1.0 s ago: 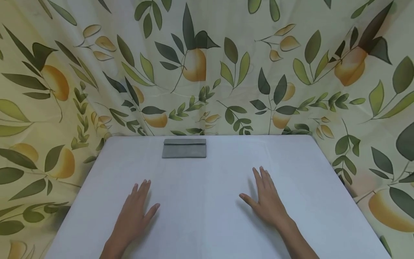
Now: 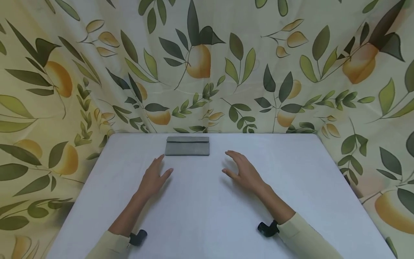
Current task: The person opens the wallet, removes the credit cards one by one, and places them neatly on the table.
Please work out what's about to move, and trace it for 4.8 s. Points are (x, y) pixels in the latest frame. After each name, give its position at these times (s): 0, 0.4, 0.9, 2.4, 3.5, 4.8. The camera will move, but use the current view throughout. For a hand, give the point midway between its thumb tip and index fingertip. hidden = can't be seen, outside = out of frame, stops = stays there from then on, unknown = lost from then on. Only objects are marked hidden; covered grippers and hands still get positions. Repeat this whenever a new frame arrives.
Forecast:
left hand: (175, 162) (174, 155) (175, 151) (176, 145) stops
right hand: (231, 162) (223, 157) (218, 149) (206, 141) (199, 140) (196, 139)

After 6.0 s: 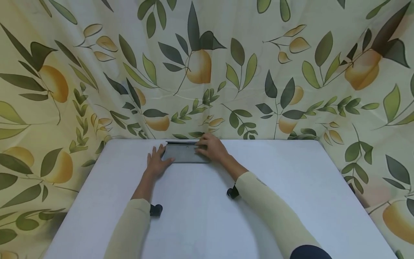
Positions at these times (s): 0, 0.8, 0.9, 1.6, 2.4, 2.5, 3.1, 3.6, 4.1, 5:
gray wallet: (186, 153) (186, 152) (186, 152) (187, 161) (187, 162) (187, 162) (187, 162) hidden hidden (187, 162)
left hand: (176, 152) (170, 145) (169, 145) (176, 166) (176, 167) unknown
right hand: (203, 148) (207, 139) (208, 138) (207, 151) stops

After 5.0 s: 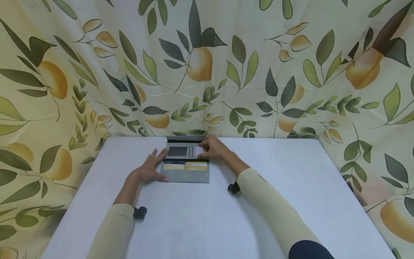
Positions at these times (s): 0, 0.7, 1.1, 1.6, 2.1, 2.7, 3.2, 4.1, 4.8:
pale pink card: (200, 151) (201, 151) (201, 151) (201, 150) (203, 150) (207, 149) (216, 147) (219, 147) (220, 147)
right hand: (206, 152) (208, 152) (209, 151) (210, 151) (214, 150) (220, 149) (229, 146) stops

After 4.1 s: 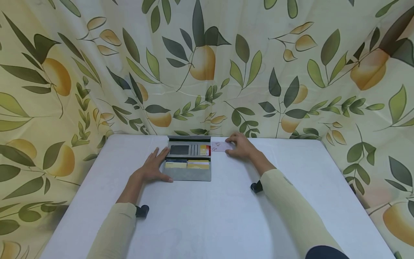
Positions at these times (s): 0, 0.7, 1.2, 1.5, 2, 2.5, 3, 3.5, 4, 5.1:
right hand: (233, 146) (233, 146) (233, 146) (233, 146) (227, 146) (217, 148) (211, 150) (211, 150) (215, 149) (215, 150)

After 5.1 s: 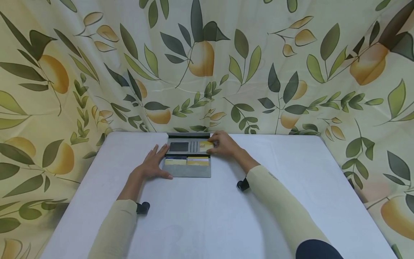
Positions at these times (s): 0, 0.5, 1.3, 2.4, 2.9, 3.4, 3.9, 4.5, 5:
yellow card: (206, 146) (210, 145) (222, 143) (233, 143) (238, 143) (240, 143) stops
right hand: (215, 147) (221, 146) (234, 143) (244, 142) (249, 141) stops

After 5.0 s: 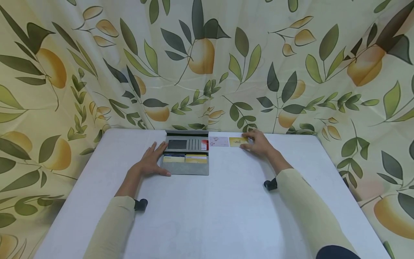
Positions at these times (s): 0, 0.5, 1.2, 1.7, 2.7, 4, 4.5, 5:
right hand: (249, 140) (240, 141) (226, 142) (219, 143) (212, 145) (213, 145) (215, 145) (220, 144)

